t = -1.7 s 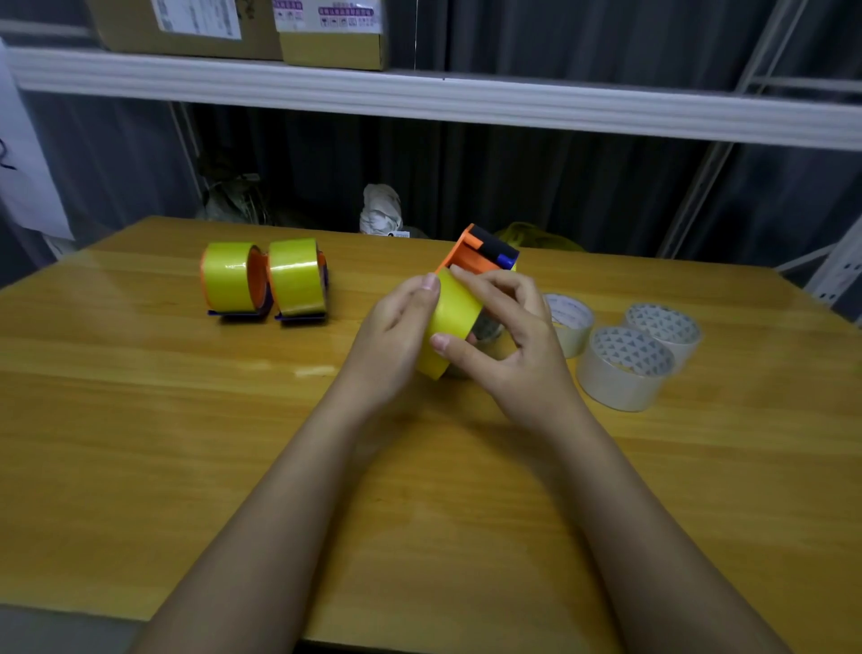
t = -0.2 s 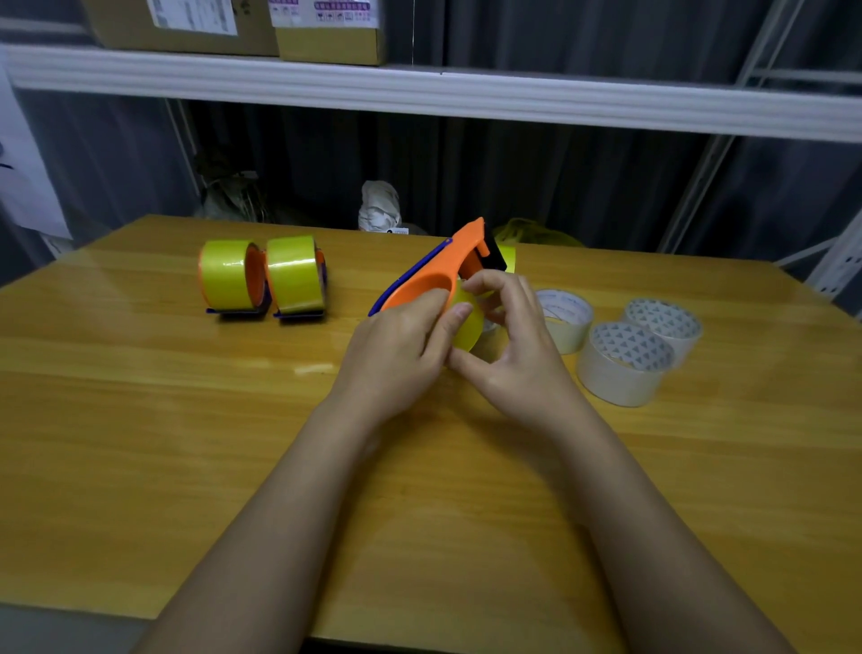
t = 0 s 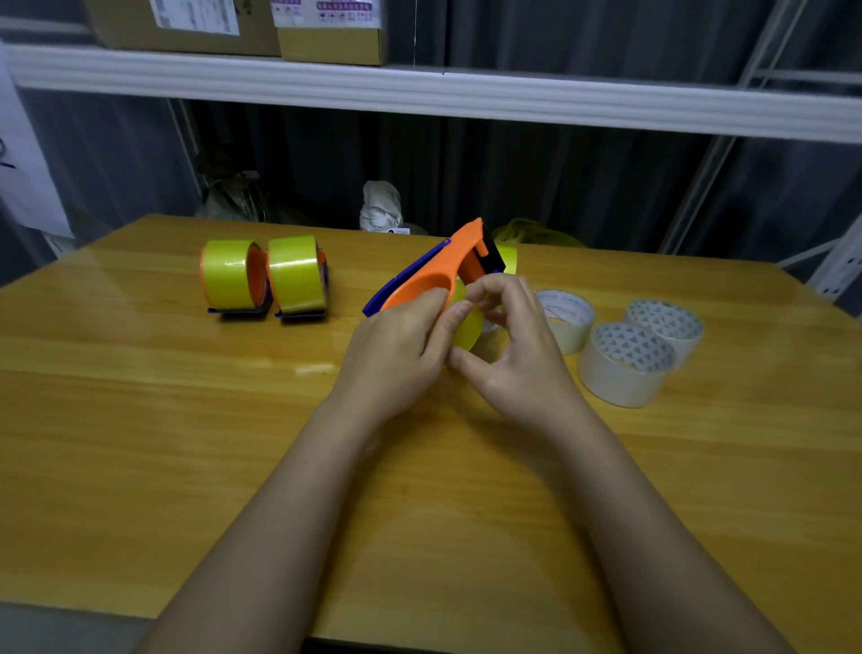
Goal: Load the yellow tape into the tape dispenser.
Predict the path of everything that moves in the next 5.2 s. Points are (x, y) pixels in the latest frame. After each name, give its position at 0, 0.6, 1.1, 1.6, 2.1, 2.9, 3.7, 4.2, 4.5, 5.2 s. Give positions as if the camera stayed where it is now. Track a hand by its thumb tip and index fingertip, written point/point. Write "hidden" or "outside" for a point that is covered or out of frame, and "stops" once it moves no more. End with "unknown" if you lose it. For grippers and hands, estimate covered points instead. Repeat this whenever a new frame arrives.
orange and blue tape dispenser with yellow tape: (439, 286) (437, 289) (435, 286) (436, 289) (440, 294) (446, 295) (449, 295) (457, 300) stops
left hand: (464, 304)/(448, 328) (468, 308)/(451, 331) (465, 306)/(447, 327) (460, 303)/(443, 321) (479, 322)/(455, 338) (477, 317)/(455, 334) (467, 305)/(460, 328) (484, 318)/(473, 318) (485, 317)/(476, 318) (470, 324)/(471, 322)
right hand: (438, 345)/(464, 295) (440, 347)/(461, 288) (436, 345)/(463, 294) (476, 314)/(478, 300) (485, 302)/(478, 294) (490, 306)/(481, 291) (487, 296)/(480, 294) (495, 292)/(487, 298) (497, 295)/(491, 300) (522, 283)/(514, 286)

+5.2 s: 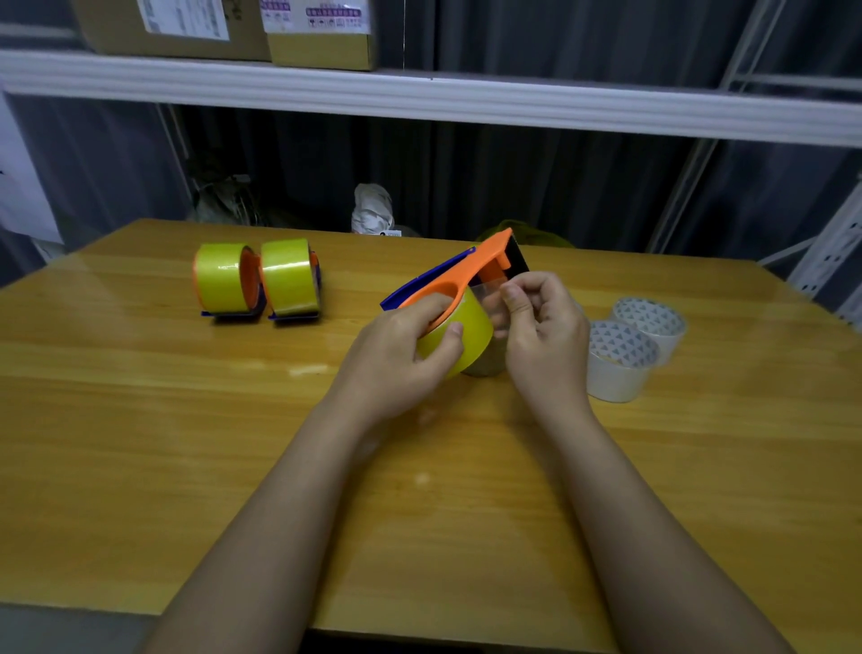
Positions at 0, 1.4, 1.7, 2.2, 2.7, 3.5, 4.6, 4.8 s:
orange and blue tape dispenser with yellow tape: (453, 299) (461, 308) (451, 301) (444, 301) (439, 305) (446, 302) (460, 321) (461, 323)
left hand: (460, 322)/(461, 320) (479, 321)/(467, 321) (457, 311)/(444, 305) (462, 308)/(440, 299) (452, 304)/(437, 301) (436, 288)/(426, 293) (441, 298)/(438, 310) (440, 298)/(442, 310)
right hand: (510, 282)/(502, 285) (536, 278)/(527, 286) (511, 284)/(506, 290) (509, 284)/(503, 291) (497, 285)/(483, 298) (525, 281)/(517, 308) (544, 265)/(535, 279) (546, 263)/(538, 276)

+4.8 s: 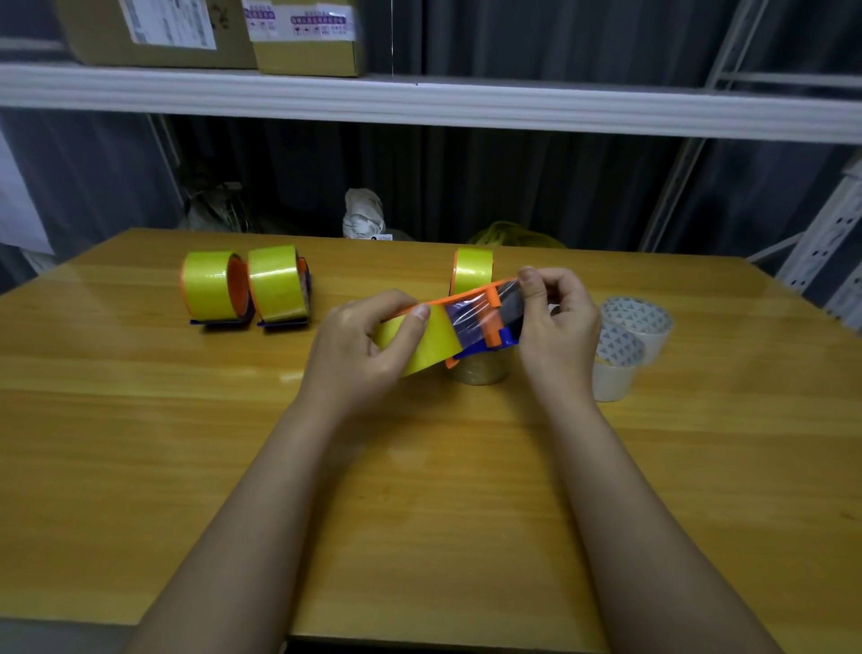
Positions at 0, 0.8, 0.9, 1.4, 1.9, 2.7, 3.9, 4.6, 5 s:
orange and blue tape dispenser with yellow tape: (444, 326) (441, 320) (442, 320) (440, 310) (427, 318) (415, 320) (435, 320) (427, 321) (417, 314)
left hand: (422, 303)/(426, 314) (417, 297)/(414, 303) (420, 297)/(415, 298) (376, 287)/(401, 274) (407, 299)/(396, 286) (353, 313)/(384, 282) (448, 362)/(415, 268) (459, 356)/(424, 273) (442, 341)/(407, 279)
right hand: (528, 265)/(521, 278) (537, 274)/(525, 288) (545, 276)/(531, 287) (548, 277)/(530, 284) (512, 274)/(501, 295) (510, 280)/(500, 292) (524, 280)/(515, 292) (509, 276)/(500, 289) (517, 274)/(506, 273)

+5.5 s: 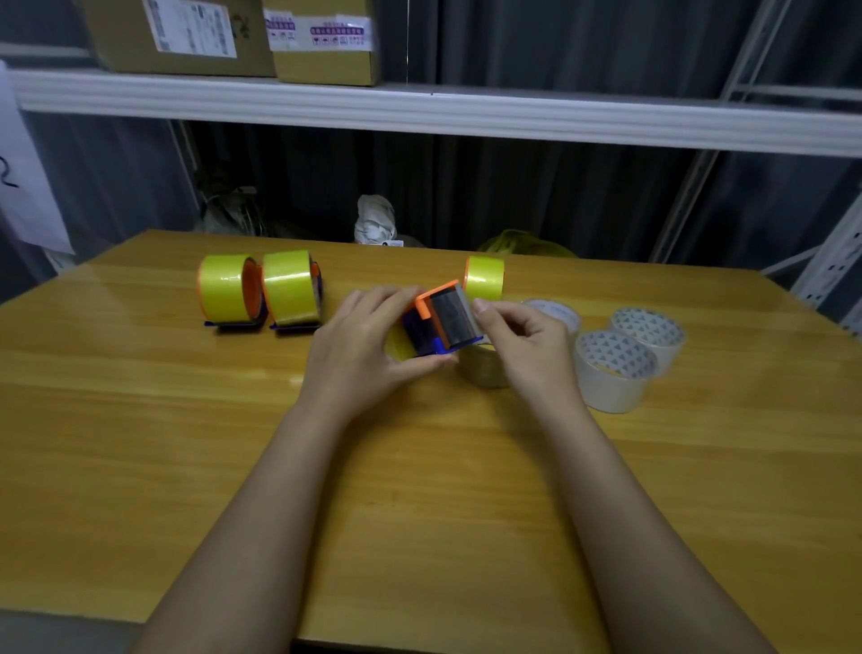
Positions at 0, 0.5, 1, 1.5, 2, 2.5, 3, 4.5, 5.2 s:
left hand: (452, 353)/(419, 287) (452, 353)/(421, 288) (458, 352)/(427, 285) (443, 328)/(407, 263) (452, 351)/(421, 282) (449, 353)/(419, 284) (451, 353)/(420, 284) (444, 314)/(404, 263) (461, 341)/(432, 272)
right hand: (475, 299)/(472, 302) (486, 295)/(482, 290) (484, 299)/(477, 296) (500, 285)/(490, 282) (480, 301)/(475, 298) (490, 298)/(481, 297) (491, 301)/(483, 293) (495, 297)/(484, 276) (494, 316)/(461, 279)

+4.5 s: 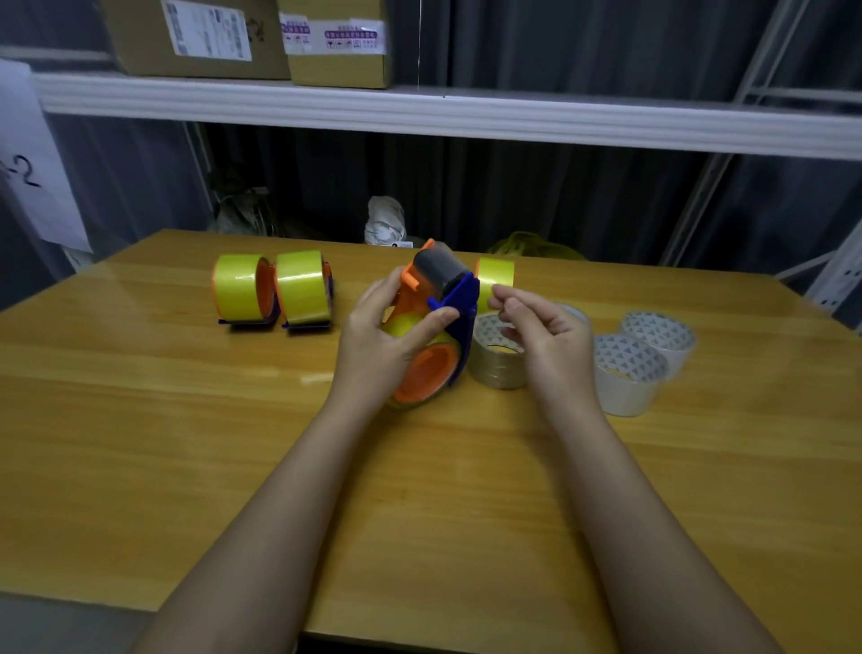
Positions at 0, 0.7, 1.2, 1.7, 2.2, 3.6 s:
orange and blue tape dispenser with yellow tape: (431, 324) (444, 323) (421, 312) (421, 316) (435, 278) (414, 304)
left hand: (456, 315)/(416, 263) (472, 342)/(444, 272) (440, 303)/(411, 256) (394, 265)/(392, 271) (347, 265)/(377, 267) (547, 363)/(525, 330)
right hand: (506, 298)/(496, 277) (505, 317)/(473, 280) (490, 322)/(465, 273) (392, 398)/(465, 271) (411, 291)/(435, 276) (632, 362)/(647, 334)

